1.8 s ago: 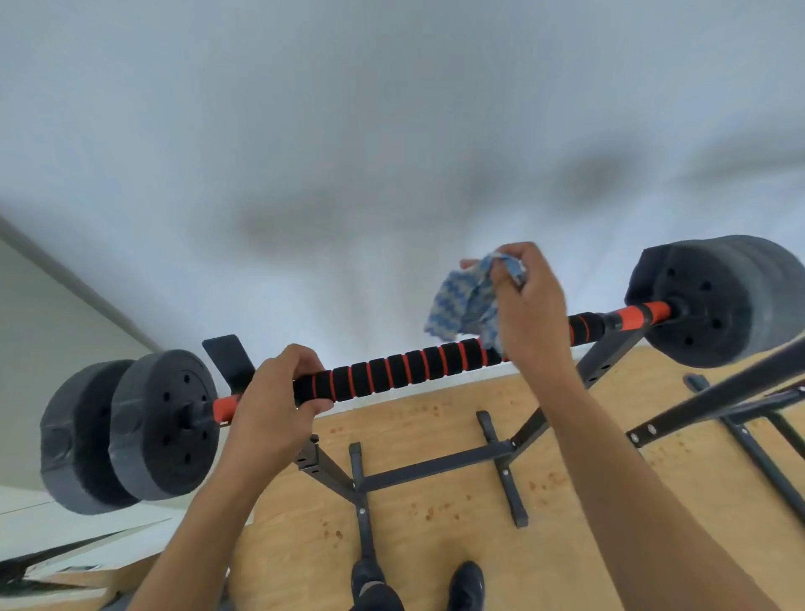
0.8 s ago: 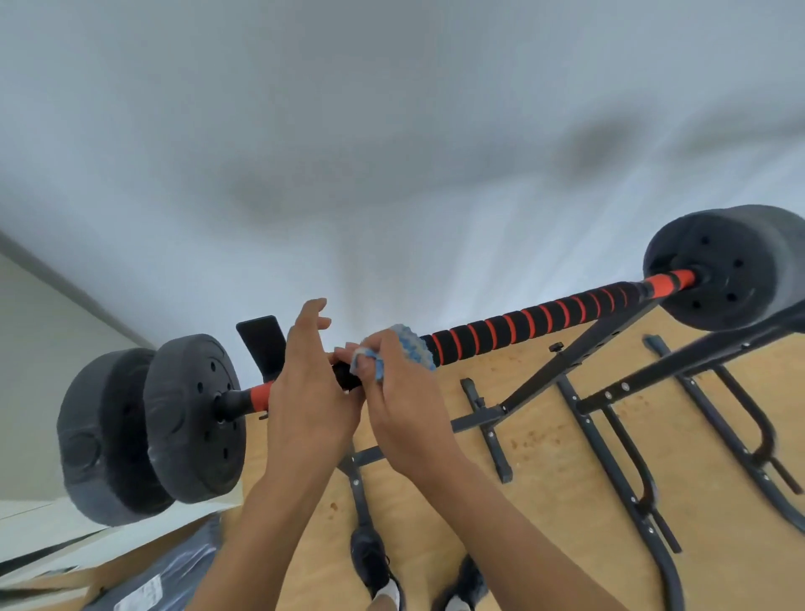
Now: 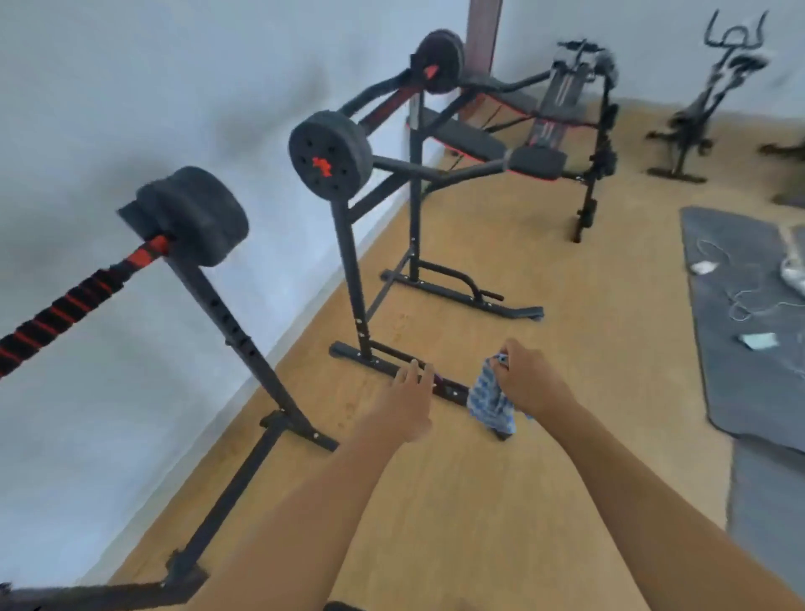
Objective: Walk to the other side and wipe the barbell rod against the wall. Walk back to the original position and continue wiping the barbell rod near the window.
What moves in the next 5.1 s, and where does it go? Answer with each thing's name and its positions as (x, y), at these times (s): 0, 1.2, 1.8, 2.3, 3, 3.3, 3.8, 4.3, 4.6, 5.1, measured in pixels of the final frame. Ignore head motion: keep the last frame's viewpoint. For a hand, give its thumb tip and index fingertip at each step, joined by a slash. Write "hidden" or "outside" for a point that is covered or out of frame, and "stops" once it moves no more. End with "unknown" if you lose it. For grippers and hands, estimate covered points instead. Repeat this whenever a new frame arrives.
blue and white zigzag cloth: (491, 397) (584, 171) (509, 107) (442, 100) (410, 87) (399, 93) (389, 87) (389, 77) (395, 80) (404, 94)
left hand: (425, 416)/(429, 357) (572, 176)/(561, 166) (469, 135)/(481, 152) (436, 101)/(424, 117) (409, 90)/(397, 97) (397, 95)/(391, 102) (383, 78)/(379, 92) (393, 82)/(385, 89) (393, 83)/(369, 75) (401, 87)/(387, 96)
right hand: (497, 356)/(507, 366) (599, 162)/(600, 167) (506, 91)/(507, 96) (434, 68)/(436, 73) (406, 73)/(396, 67) (395, 80)/(391, 78) (368, 65)/(369, 76) (378, 59)/(362, 68) (381, 66)/(369, 70) (392, 83)/(393, 90)

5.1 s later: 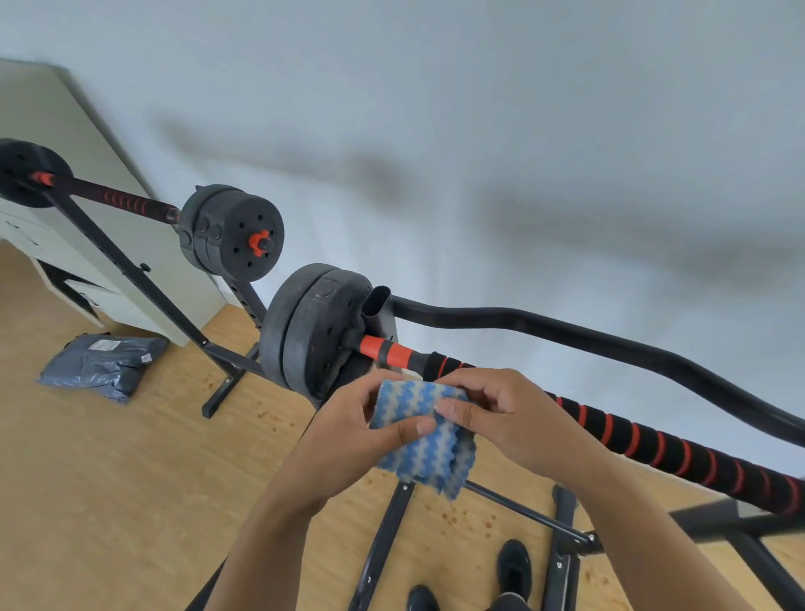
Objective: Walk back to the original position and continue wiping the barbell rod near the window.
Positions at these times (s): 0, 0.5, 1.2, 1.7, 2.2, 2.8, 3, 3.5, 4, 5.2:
blue and white zigzag cloth: (423, 435) (387, 359) (392, 371) (373, 367) (379, 392) (361, 408) (385, 414) (371, 421) (346, 419) (333, 439)
barbell with black and red foam grip and gray plates: (597, 426) (600, 426) (607, 453) (598, 459) (577, 468) (589, 493) (593, 503) (592, 505) (589, 528) (568, 552)
left hand: (432, 422)/(422, 394) (381, 378)/(379, 334) (399, 388)/(421, 359) (373, 386)/(374, 348) (382, 392)/(377, 388) (374, 404)/(367, 399) (378, 427)/(402, 415) (371, 433)/(372, 406) (350, 437)/(346, 416) (335, 466)/(345, 426)
right hand: (437, 397)/(428, 402) (479, 412)/(500, 396) (494, 426)/(508, 410) (487, 434)/(498, 398) (482, 450)/(501, 422) (489, 472)/(498, 445) (473, 472)/(490, 438) (477, 500)/(487, 473) (488, 501)/(496, 466) (465, 540)/(480, 501)

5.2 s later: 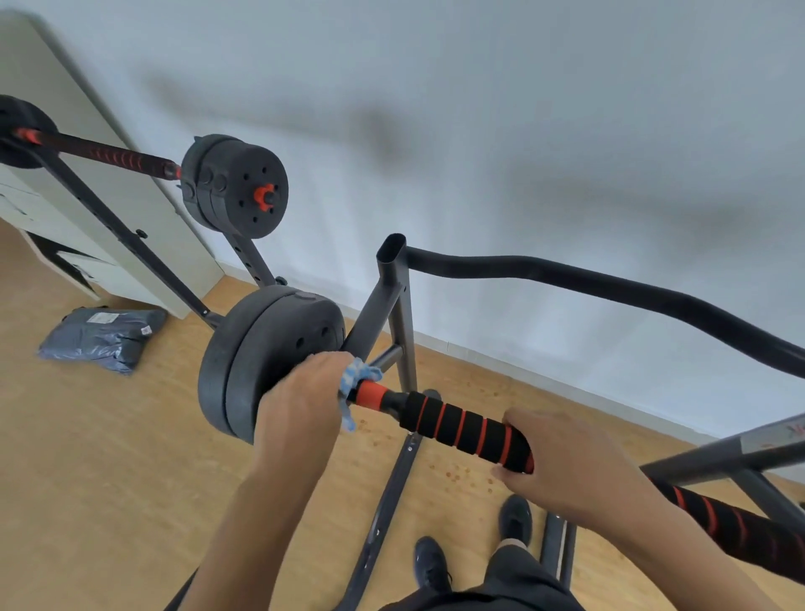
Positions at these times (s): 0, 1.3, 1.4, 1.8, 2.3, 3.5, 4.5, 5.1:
blue and white zigzag cloth: (353, 384) (501, 491) (503, 480) (449, 383) (455, 376) (458, 355) (463, 341) (460, 321)
barbell with black and red foam grip and gray plates: (591, 476) (614, 488) (614, 488) (579, 485) (570, 447) (581, 414) (577, 385) (580, 371)
left hand: (357, 409)/(365, 372) (478, 449)/(473, 447) (464, 466)/(456, 442) (416, 431)/(411, 395) (411, 393)/(408, 393) (442, 398)/(441, 369) (451, 347)/(432, 343) (450, 324)/(436, 328)
right hand: (489, 470)/(503, 435) (455, 454)/(467, 441) (456, 445)/(477, 446) (435, 389)/(445, 380) (464, 380)/(443, 375) (454, 367)/(438, 344) (459, 343)/(456, 329) (457, 327)/(468, 323)

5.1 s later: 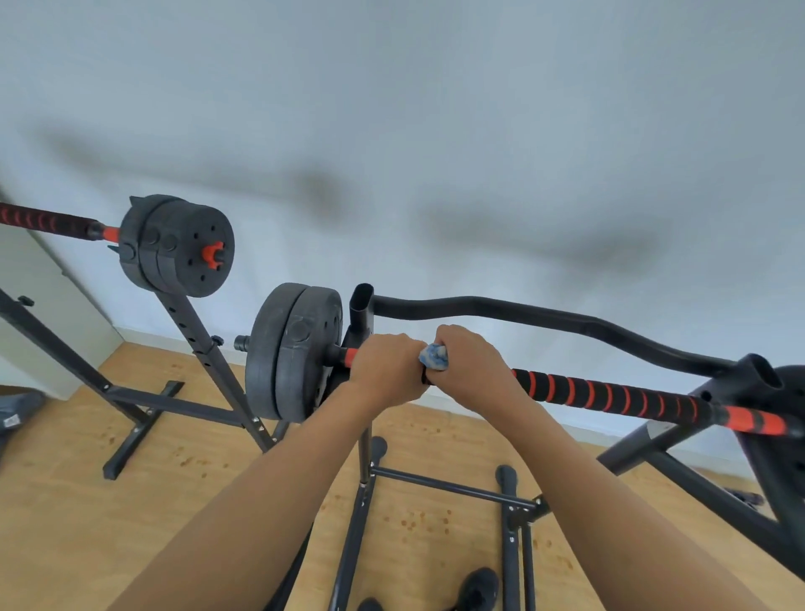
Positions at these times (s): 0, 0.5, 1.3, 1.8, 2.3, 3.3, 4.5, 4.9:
blue and white zigzag cloth: (434, 357) (435, 347) (469, 351) (458, 342) (455, 355) (461, 379) (446, 385) (440, 397)
barbell with black and red foam grip and gray plates: (538, 385) (538, 376) (540, 376) (529, 382) (541, 390) (548, 427) (563, 434) (561, 440)
left hand: (421, 361)/(408, 366) (432, 368)/(418, 355) (436, 385)/(420, 381) (421, 364)/(407, 367) (423, 367)/(415, 370) (433, 421)/(425, 375) (419, 390)/(412, 396) (413, 389)/(416, 397)
right hand: (432, 362)/(441, 358) (433, 355)/(441, 350) (452, 357)/(458, 358) (449, 353)/(464, 354) (445, 365)/(462, 365) (438, 384)/(453, 388) (438, 398)/(450, 395) (441, 396)/(449, 398)

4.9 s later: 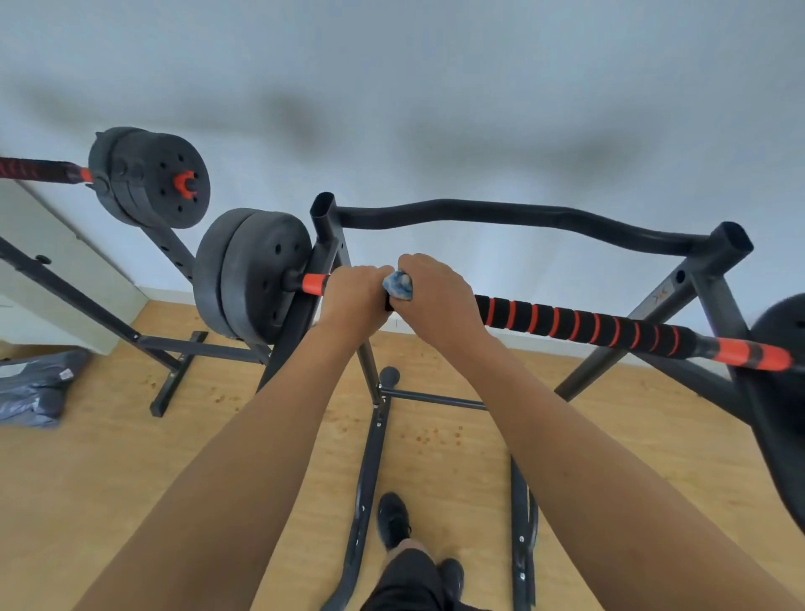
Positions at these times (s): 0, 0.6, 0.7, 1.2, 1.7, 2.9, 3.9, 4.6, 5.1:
blue and white zigzag cloth: (398, 286) (412, 281) (412, 285) (401, 288) (417, 289) (416, 326) (421, 303) (416, 286) (417, 291)
barbell with black and red foam grip and gray plates: (513, 315) (521, 325) (522, 327) (512, 334) (519, 340) (513, 337) (510, 323) (511, 308) (512, 303)
left hand: (379, 286)/(381, 293) (380, 323)/(381, 297) (382, 335)/(379, 319) (387, 320)/(373, 320) (407, 333)/(394, 317) (394, 347)/(384, 341) (416, 361)/(397, 316) (410, 324)/(400, 296) (411, 318)/(396, 304)
right hand: (398, 285)/(407, 286) (401, 285)/(407, 288) (398, 294)/(412, 296) (394, 302)/(407, 301) (422, 290)/(428, 297) (416, 333)/(415, 317) (419, 302)/(436, 310) (419, 287)/(432, 295) (416, 294)/(431, 288)

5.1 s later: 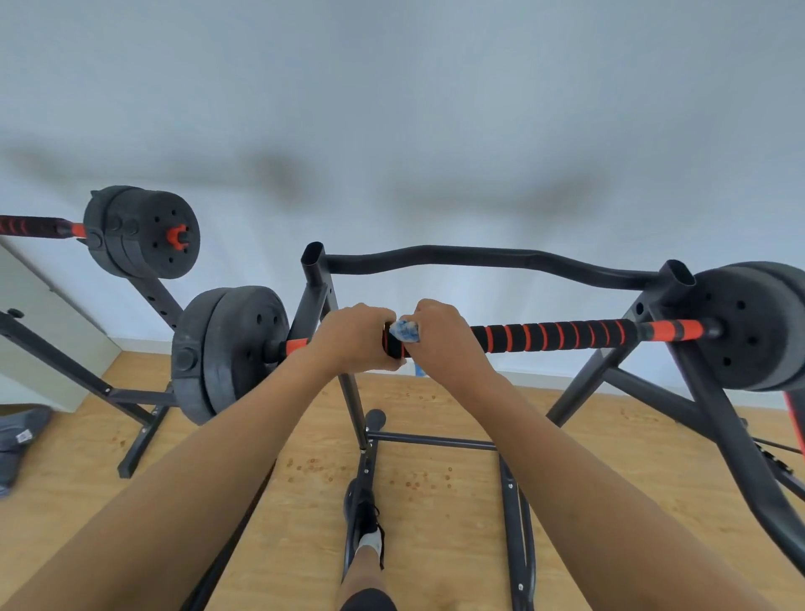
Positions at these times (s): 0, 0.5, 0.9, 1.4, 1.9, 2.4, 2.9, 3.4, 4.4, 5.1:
blue and white zigzag cloth: (405, 331) (403, 333) (403, 309) (408, 313) (407, 302) (412, 301) (428, 353) (431, 301) (429, 291) (430, 292)
barbell with black and red foam grip and gray plates: (493, 339) (489, 328) (487, 320) (488, 318) (485, 311) (479, 305) (483, 306) (487, 304) (488, 309) (486, 314)
left hand: (400, 357)/(385, 344) (394, 353)/(378, 346) (404, 342)/(393, 316) (403, 337)/(394, 332) (390, 326)/(378, 324) (411, 330)/(392, 319) (395, 324)/(389, 319) (400, 323)/(392, 319) (395, 314)/(384, 307) (408, 330)/(394, 325)
right hand: (404, 334)/(418, 327) (408, 336)/(406, 326) (409, 311)/(420, 309) (406, 317)/(420, 309) (410, 309)/(415, 300) (411, 303)/(412, 303) (425, 354)/(417, 348) (420, 295)/(424, 301) (421, 298)/(430, 292) (422, 301)/(436, 298)

